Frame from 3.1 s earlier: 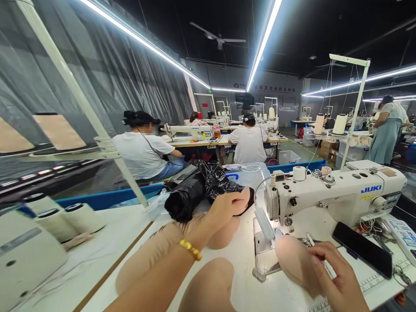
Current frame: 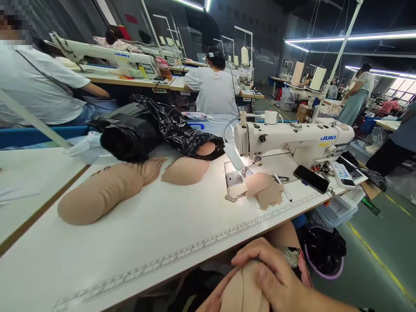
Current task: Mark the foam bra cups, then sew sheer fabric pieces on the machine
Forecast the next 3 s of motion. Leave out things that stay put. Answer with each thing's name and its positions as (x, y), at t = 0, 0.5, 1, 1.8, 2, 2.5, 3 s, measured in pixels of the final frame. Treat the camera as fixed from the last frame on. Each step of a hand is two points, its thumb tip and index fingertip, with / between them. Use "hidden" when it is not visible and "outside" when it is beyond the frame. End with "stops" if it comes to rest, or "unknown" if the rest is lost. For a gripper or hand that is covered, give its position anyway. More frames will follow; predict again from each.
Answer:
white marking pen: (283, 188) (296, 195) (275, 243) (277, 297) (270, 300) (289, 251) (281, 261)
thick stack of beige foam bra cups: (245, 290) (253, 306) outside (245, 307) (240, 299) outside outside
right hand: (262, 259)/(243, 252) (296, 204)/(285, 201) (292, 246)/(280, 244) outside outside (292, 298)/(283, 271) (290, 301)/(280, 272)

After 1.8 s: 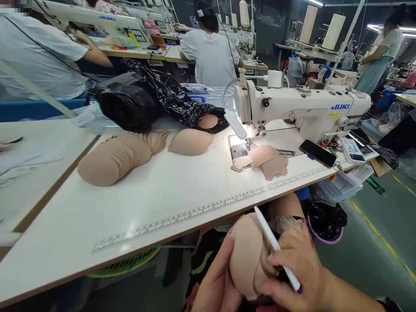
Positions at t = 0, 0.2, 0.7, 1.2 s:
white marking pen: (278, 249) (271, 250) (290, 212) (283, 220)
thick stack of beige foam bra cups: (250, 256) (246, 250) (254, 266) (254, 263)
left hand: (235, 237)/(244, 222) (225, 234)/(233, 216) (227, 239)/(248, 220) (233, 243)/(250, 225)
right hand: (264, 284)/(265, 268) (264, 271)/(261, 273) (292, 249)/(284, 229) (290, 252)/(281, 229)

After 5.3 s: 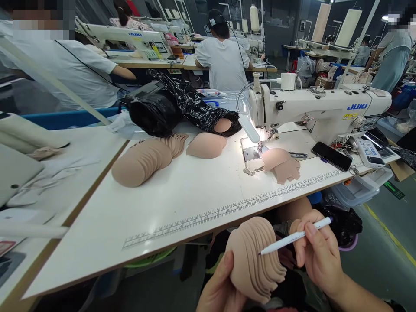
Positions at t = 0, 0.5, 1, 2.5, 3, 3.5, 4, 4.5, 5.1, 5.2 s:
white marking pen: (296, 236) (295, 238) (290, 240) (292, 212) (298, 212) (291, 218) (291, 220) (290, 223) (291, 224) (289, 228)
thick stack of beige foam bra cups: hidden (254, 257) hidden hidden hidden (241, 247) stops
right hand: (308, 225)/(299, 235) (307, 228)/(297, 239) (307, 228)/(294, 236) (304, 195)/(297, 209) (309, 199)/(300, 210) (303, 206)/(294, 216) (304, 205)/(294, 218) (302, 210)/(293, 219) (301, 213)/(292, 221) (301, 213)/(292, 222)

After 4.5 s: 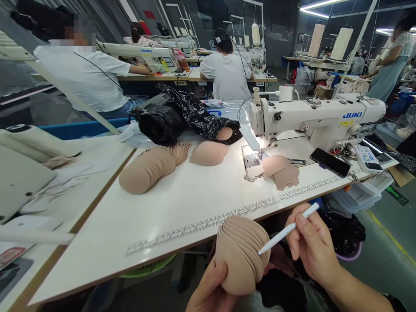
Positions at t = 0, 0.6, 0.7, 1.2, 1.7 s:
white marking pen: (289, 229) (290, 230) (287, 234) (286, 234) (285, 242)
left hand: (214, 261)/(228, 233) (225, 255)/(230, 228) (229, 253)/(230, 227) (225, 260)/(231, 229) (223, 258)/(231, 230)
right hand: (300, 216)/(291, 226) (299, 219)/(291, 228) (299, 219)/(290, 229) (297, 222)/(289, 231) (296, 230)/(287, 240)

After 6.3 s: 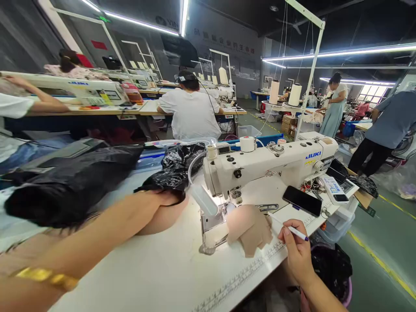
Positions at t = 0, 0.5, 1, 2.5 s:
white marking pen: (288, 227) (278, 257) (238, 304) (255, 299)
thin bunch of beige foam bra cups: hidden hidden (195, 311) outside
right hand: (287, 230)/(284, 228) (276, 263)/(271, 257) outside/(220, 311) outside/(244, 296)

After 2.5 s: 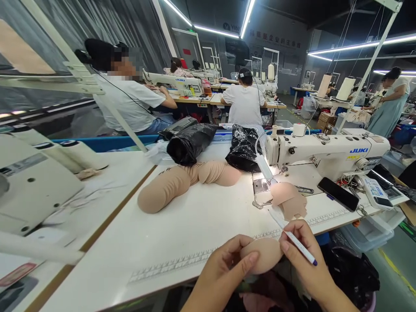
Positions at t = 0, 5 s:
white marking pen: (294, 239) (314, 225)
left hand: (259, 252)/(257, 261) (213, 200)/(219, 180)
right hand: (283, 241)/(285, 236) (310, 229)/(302, 221)

